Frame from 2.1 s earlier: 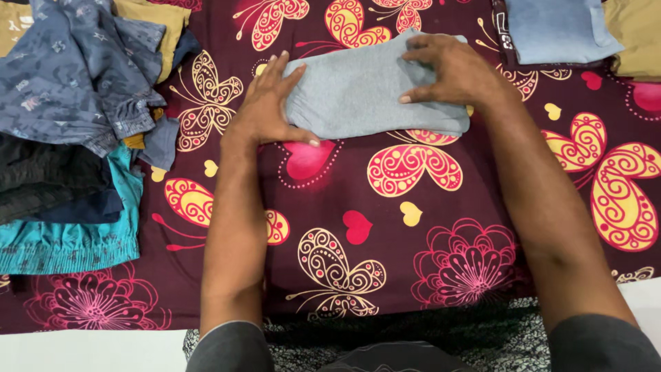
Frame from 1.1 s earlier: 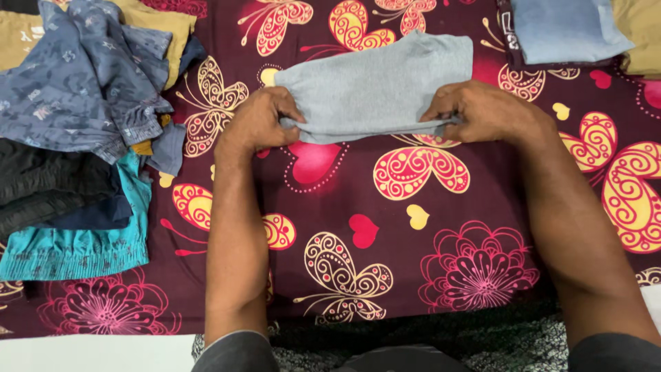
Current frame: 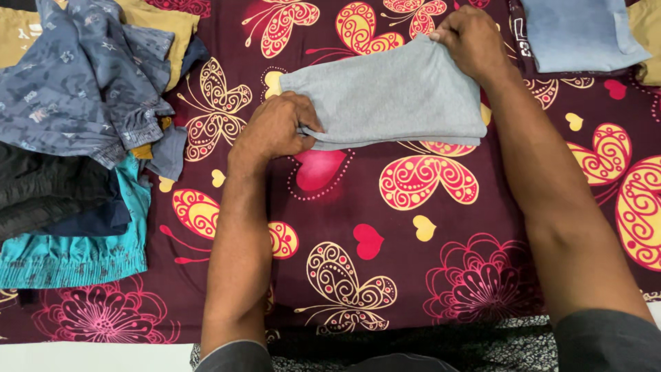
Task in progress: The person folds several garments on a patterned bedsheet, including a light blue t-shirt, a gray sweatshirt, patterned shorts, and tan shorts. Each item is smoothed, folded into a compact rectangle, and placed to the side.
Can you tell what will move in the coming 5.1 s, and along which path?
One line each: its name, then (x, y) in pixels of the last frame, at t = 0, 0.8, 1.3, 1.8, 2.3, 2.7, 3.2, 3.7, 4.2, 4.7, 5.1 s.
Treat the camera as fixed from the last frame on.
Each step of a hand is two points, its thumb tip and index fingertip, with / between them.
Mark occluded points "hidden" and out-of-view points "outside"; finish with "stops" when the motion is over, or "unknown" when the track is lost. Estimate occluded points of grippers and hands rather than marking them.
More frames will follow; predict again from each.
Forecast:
left hand: (306, 142)/(319, 130) (314, 139)/(324, 126) (312, 119)/(323, 110) (306, 132)/(324, 125) (302, 140)/(322, 136) (331, 107)/(326, 90) (331, 151)/(328, 83) (335, 140)/(324, 84) (328, 149)/(310, 70) (364, 105)/(353, 69) (335, 147)/(309, 61)
right hand: (433, 37)/(443, 34) (439, 142)/(414, 124) (459, 121)/(446, 103) (467, 125)/(444, 117) (462, 146)/(442, 135) (429, 113)/(427, 99) (396, 131)/(418, 61) (366, 132)/(373, 73) (417, 93)/(465, 42) (364, 113)/(383, 62) (414, 79)/(460, 26)

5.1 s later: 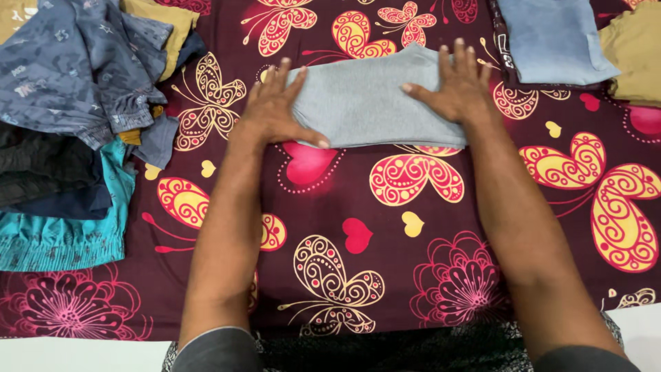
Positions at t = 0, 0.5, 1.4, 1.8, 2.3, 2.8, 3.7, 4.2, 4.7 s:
light gray shorts: (372, 100) (369, 102) (391, 122) (377, 128) (377, 127) (374, 128) stops
left hand: (325, 149)/(303, 68) (299, 148)/(310, 120) (275, 74)/(285, 76) (294, 96)/(289, 89) (291, 101)/(281, 105) (292, 94)/(274, 85) (331, 106)/(288, 76) (355, 122)/(338, 84) (325, 97)/(276, 73)
right hand: (401, 90)/(444, 45) (426, 159)/(403, 120) (471, 63)/(477, 51) (435, 81)/(441, 64) (438, 71)/(447, 70) (435, 72)/(457, 58) (398, 94)/(446, 59) (352, 123)/(363, 82) (395, 85)/(442, 49)

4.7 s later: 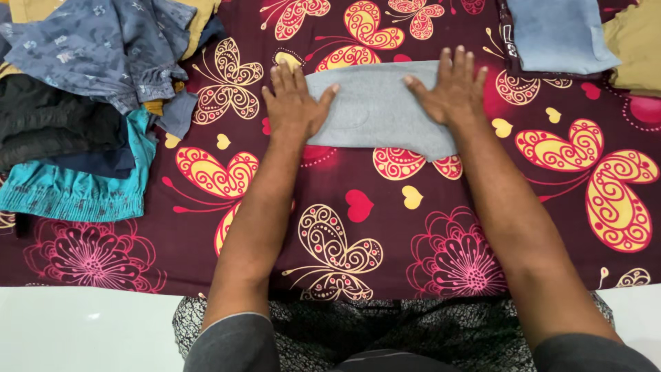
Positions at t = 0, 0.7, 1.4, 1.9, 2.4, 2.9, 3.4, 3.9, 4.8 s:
left hand: (337, 87)/(292, 63) (363, 101)/(325, 68) (368, 113)/(346, 76) (326, 80)/(280, 61) (358, 105)/(335, 75) (339, 87)/(299, 55) (368, 107)/(339, 72) (368, 93)/(332, 49) (292, 39)/(297, 43)
right hand: (403, 78)/(448, 47) (384, 96)/(412, 57) (362, 111)/(376, 76) (421, 72)/(472, 48) (363, 109)/(382, 69) (395, 78)/(437, 38) (375, 96)/(402, 59) (447, 89)/(481, 94) (400, 68)/(415, 58)

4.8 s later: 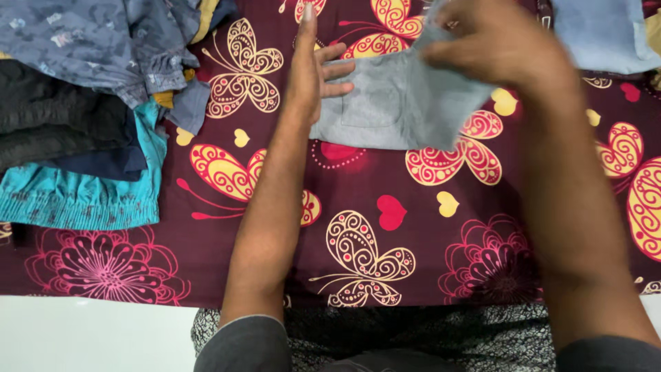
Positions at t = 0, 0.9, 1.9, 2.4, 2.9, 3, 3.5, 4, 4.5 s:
light gray shorts: (398, 95) (345, 105) (346, 103) (358, 87) (361, 88) (362, 86) (367, 89) stops
left hand: (305, 20)/(305, 23) (312, 70)/(297, 35) (327, 96)/(322, 88) (314, 59)/(321, 53) (315, 57)/(303, 42) (315, 56)/(297, 38) (354, 81)/(337, 48) (339, 59)/(305, 25) (328, 69)/(298, 44)
right hand: (427, 60)/(444, 49) (322, 108)/(335, 61) (369, 73)/(387, 49) (398, 81)/(399, 77) (388, 56)/(388, 62) (390, 56)/(393, 59) (348, 84)/(354, 41) (386, 49)/(424, 14) (392, 54)/(430, 26)

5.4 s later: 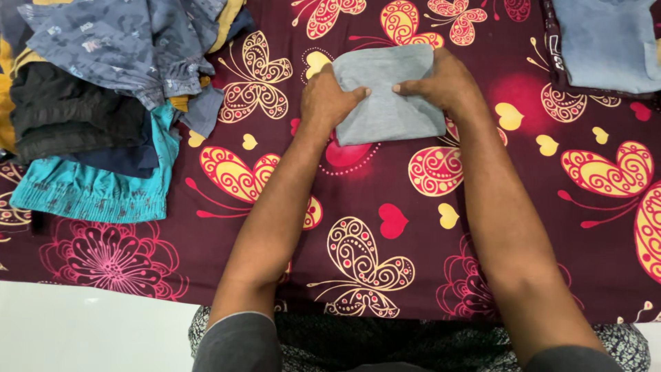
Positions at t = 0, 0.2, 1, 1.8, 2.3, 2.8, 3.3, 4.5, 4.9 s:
light gray shorts: (387, 95) (390, 93) (389, 103) (394, 105) (392, 105) (392, 102) (606, 78) hidden hidden
left hand: (369, 92)/(332, 72) (365, 94)/(336, 78) (346, 75)/(356, 62) (386, 115)/(378, 70) (381, 113)/(336, 50) (366, 106)/(341, 74) (551, 65)/(517, 20) (527, 170)/(521, 116) (337, 76)/(301, 47)
right hand: (399, 91)/(426, 61) (404, 88)/(408, 64) (422, 71)/(418, 54) (416, 119)/(422, 68) (414, 108)/(433, 56) (413, 96)/(409, 79) (612, 67)/(614, 49) unknown

